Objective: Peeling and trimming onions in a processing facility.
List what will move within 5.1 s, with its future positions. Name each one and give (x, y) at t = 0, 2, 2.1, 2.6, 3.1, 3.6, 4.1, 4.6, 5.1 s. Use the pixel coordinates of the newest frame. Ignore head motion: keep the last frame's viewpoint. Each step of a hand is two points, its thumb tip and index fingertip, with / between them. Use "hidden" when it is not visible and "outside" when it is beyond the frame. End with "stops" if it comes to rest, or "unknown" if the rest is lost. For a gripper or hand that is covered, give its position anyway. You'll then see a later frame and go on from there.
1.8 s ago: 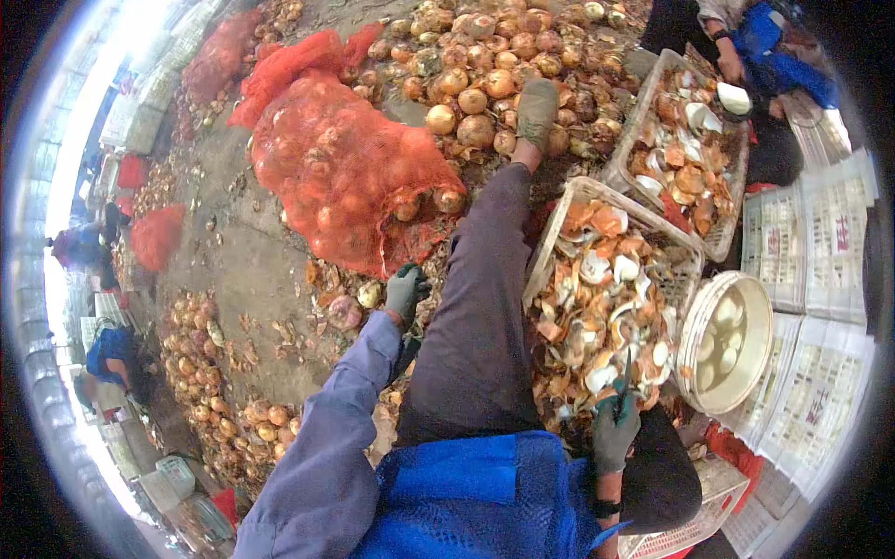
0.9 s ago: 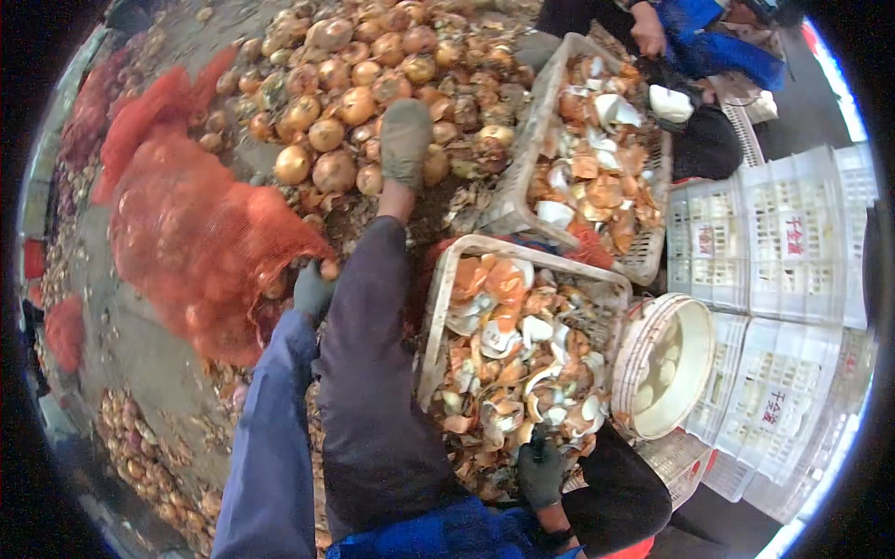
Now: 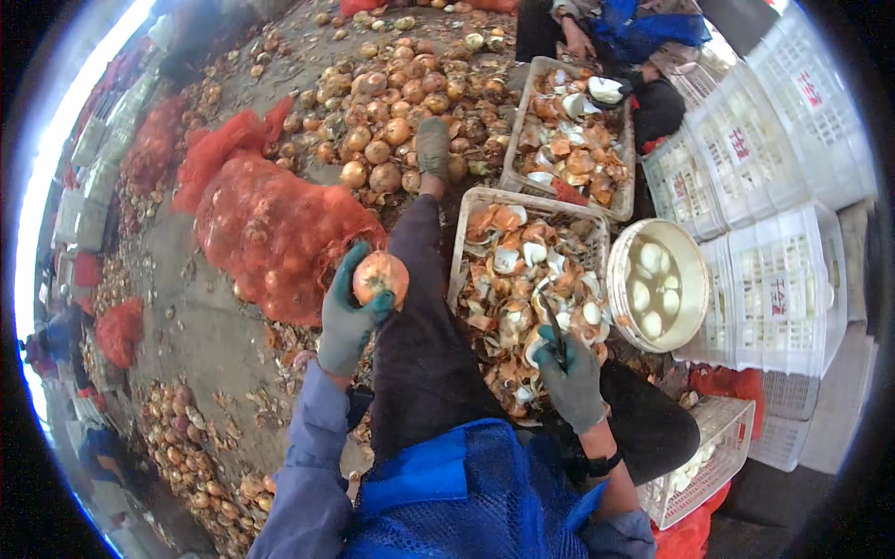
small paring knife: (552, 328) (551, 347) (550, 348) (546, 346) (548, 348) (567, 342) (592, 343) (579, 358) (560, 367)
medium onion: (380, 279) (612, 383) (611, 384) (608, 382) (595, 383) (620, 386) (616, 378) (633, 383) (613, 379)
left hand: (386, 292)/(364, 250) (541, 373)/(529, 324) (541, 374)/(529, 325) (541, 373)/(526, 323) (538, 363)/(530, 343) (537, 371)/(527, 327) (562, 389)/(552, 333) (549, 360)/(553, 346) (549, 370)/(544, 349)
right hand: (541, 355)/(549, 339) (540, 396)/(569, 348) (539, 397)/(569, 348) (535, 388)/(563, 347) (546, 383)/(560, 345) (560, 373)/(573, 349) (571, 378)/(568, 358) (568, 380)/(582, 354) (552, 393)/(577, 356)

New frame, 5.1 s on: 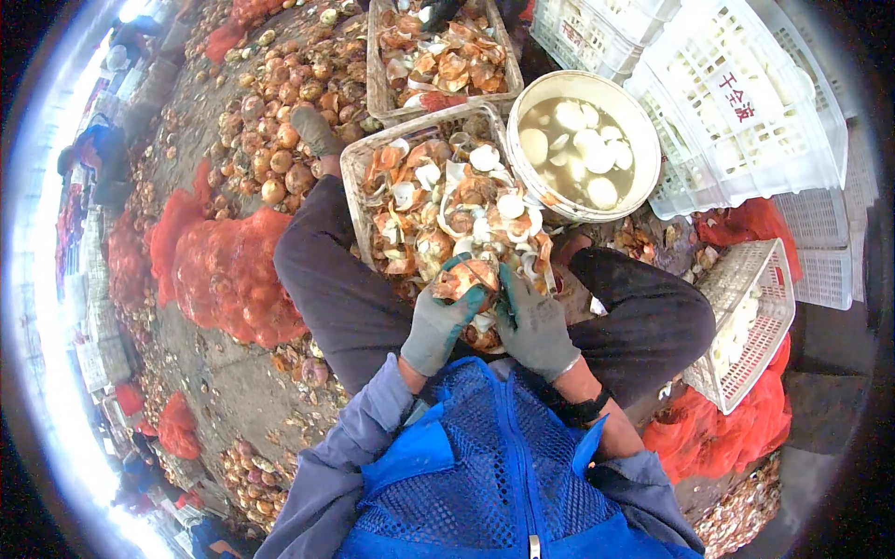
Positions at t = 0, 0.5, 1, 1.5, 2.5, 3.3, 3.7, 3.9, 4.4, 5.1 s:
small paring knife: (495, 279) (502, 259) (509, 239) (517, 239) (496, 290) (505, 299) (487, 286) (487, 286) (516, 269) (518, 264)
medium onion: (470, 282) (481, 295) (460, 288) (488, 270) (463, 278) (450, 268) (448, 267) (449, 269) (459, 280) (461, 275)
left hand: (481, 288)/(476, 267) (477, 292)/(489, 279) (477, 308)/(454, 259) (493, 291)/(464, 245) (482, 289)/(453, 251) (442, 262)/(450, 250) (455, 267)/(448, 254) (457, 266)/(445, 253) (468, 275)/(462, 259) (455, 271)/(462, 259)
right hand: (500, 311)/(508, 261) (509, 307)/(509, 257) (512, 278)/(514, 259) (523, 262)/(493, 268) (508, 325)/(508, 301) (517, 324)/(519, 308) (508, 318)/(514, 296) (504, 317)/(514, 301) (520, 296)/(515, 305) (515, 285)/(514, 286)

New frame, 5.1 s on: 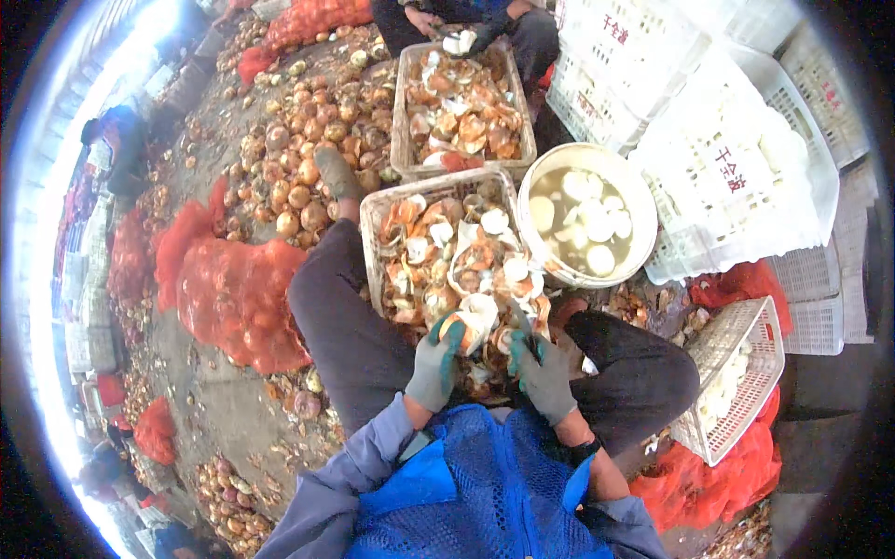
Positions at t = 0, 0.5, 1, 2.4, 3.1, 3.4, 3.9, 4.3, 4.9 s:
small paring knife: (520, 323) (540, 302) (537, 306) (504, 327) (518, 317) (532, 324) (518, 305) (486, 338) (510, 340)
medium onion: (466, 328) (491, 338) (490, 349) (499, 358) (503, 348) (491, 351) (475, 334) (481, 332) (477, 339)
left hand: (461, 324)/(468, 314) (490, 339)/(493, 322) (489, 355)/(491, 324) (485, 371)/(497, 337) (486, 349)/(490, 325) (487, 354)/(492, 332) (457, 332)/(480, 316) (467, 332)/(486, 319) (458, 330)/(490, 325)
right hand: (516, 342)/(514, 342) (521, 328)/(516, 326) (519, 327)/(519, 324) (495, 378)/(509, 337) (501, 368)/(510, 316) (486, 376)/(505, 329) (517, 356)/(519, 322) (499, 364)/(506, 316) (518, 359)/(521, 318)

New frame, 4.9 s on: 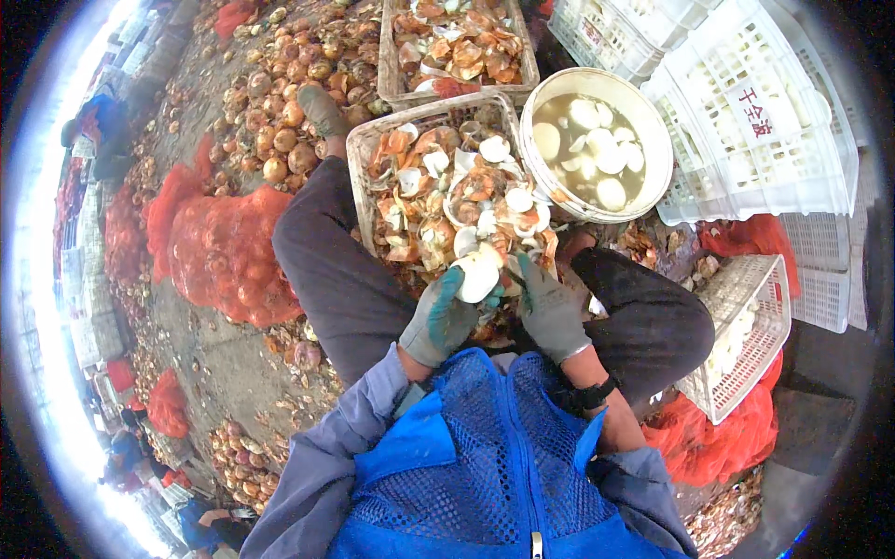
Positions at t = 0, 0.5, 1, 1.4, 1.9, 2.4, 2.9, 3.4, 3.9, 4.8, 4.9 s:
small paring knife: (512, 277) (503, 282) (487, 290) (531, 269) (484, 291) (530, 267) (542, 259) (512, 282) (585, 247) (484, 255) (501, 248)
medium onion: (475, 277) (481, 285) (483, 283) (483, 283) (484, 285) (481, 284) (473, 288) (469, 284) (572, 159) (556, 123) (556, 123)
left hand: (454, 268)/(489, 261) (482, 288)/(485, 258) (497, 301)/(490, 262) (490, 287)/(482, 253) (498, 305)/(479, 251) (462, 280)/(494, 256) (440, 275)/(491, 257) (444, 256)/(489, 253) (551, 154)/(562, 151) (281, 302)/(284, 296) (303, 287)/(307, 284)
right hand: (521, 298)/(523, 253) (519, 303)/(522, 253) (514, 317)/(511, 265) (543, 297)/(544, 258) (513, 319)/(510, 270) (534, 300)/(545, 259) (536, 297)/(547, 267) (523, 304)/(533, 261) (565, 279)/(574, 259) (480, 276)/(484, 246) (499, 271)/(510, 252)

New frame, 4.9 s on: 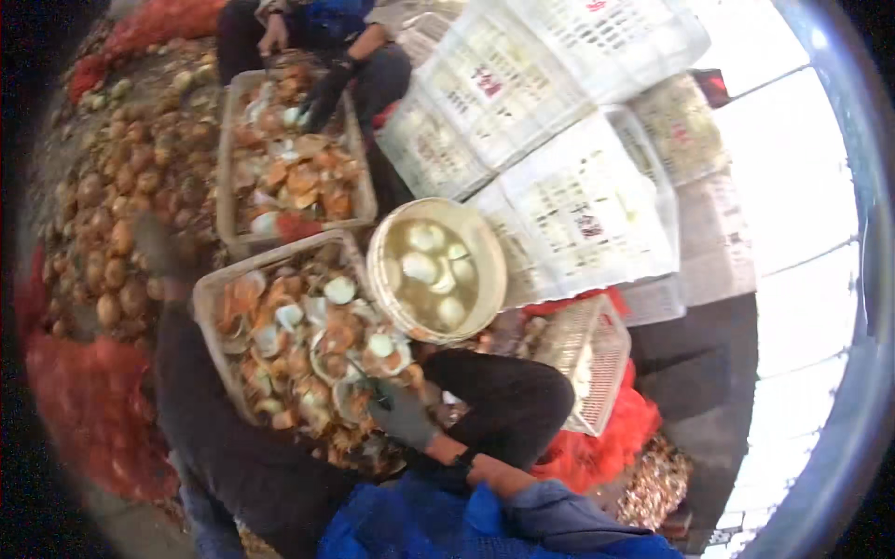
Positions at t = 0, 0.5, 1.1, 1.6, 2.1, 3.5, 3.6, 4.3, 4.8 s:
small paring knife: (366, 380) (374, 379) (371, 382) (365, 376) (371, 375) (390, 367) (399, 365) (379, 383) (369, 424)
left hand: (168, 443)/(169, 438) (170, 430)/(172, 428) (168, 429)/(170, 428) (160, 434)/(164, 428) (179, 473)/(186, 456) (309, 422)/(341, 392) (308, 421)/(343, 391) (315, 428)/(342, 401) (355, 444)/(328, 392)
right hand: (372, 403)/(375, 382) (381, 404)/(385, 391) (377, 401)/(380, 393) (365, 393)/(374, 389) (375, 390)/(375, 380) (406, 415)/(380, 403) (409, 410)/(382, 400) (395, 429)/(389, 406) (399, 452)/(394, 406)

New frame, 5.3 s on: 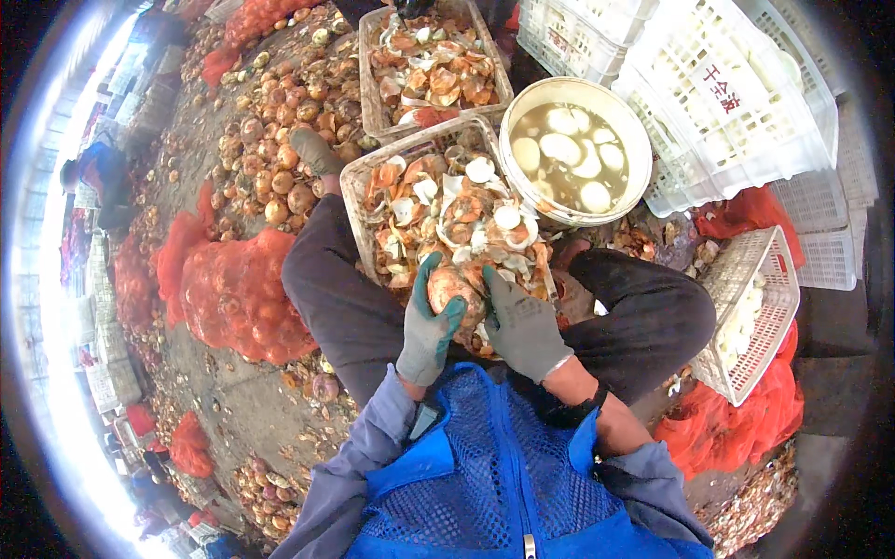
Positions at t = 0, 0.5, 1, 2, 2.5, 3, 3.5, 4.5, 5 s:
small paring knife: (473, 284) (504, 283) (470, 296) (519, 267) (517, 260) (495, 309) (501, 326) (500, 305) (488, 337)
large onion: (454, 291) (452, 292) (458, 287) (457, 290) (471, 293) (454, 306) (463, 319) (462, 282) (464, 295)
left hand: (464, 296)/(439, 260) (427, 289)/(449, 266) (437, 290)/(444, 255) (421, 280)/(455, 259) (431, 284)/(462, 260) (405, 276)/(461, 256) (424, 281)/(480, 275) (440, 274)/(450, 245) (420, 274)/(474, 266)
right hand: (492, 320)/(492, 269) (514, 312)/(513, 272) (495, 329)/(499, 280) (521, 297)/(527, 264) (513, 297)/(511, 294) (528, 337)/(520, 339) (529, 349)/(528, 336) (509, 331)/(509, 337) (503, 349)/(502, 341)

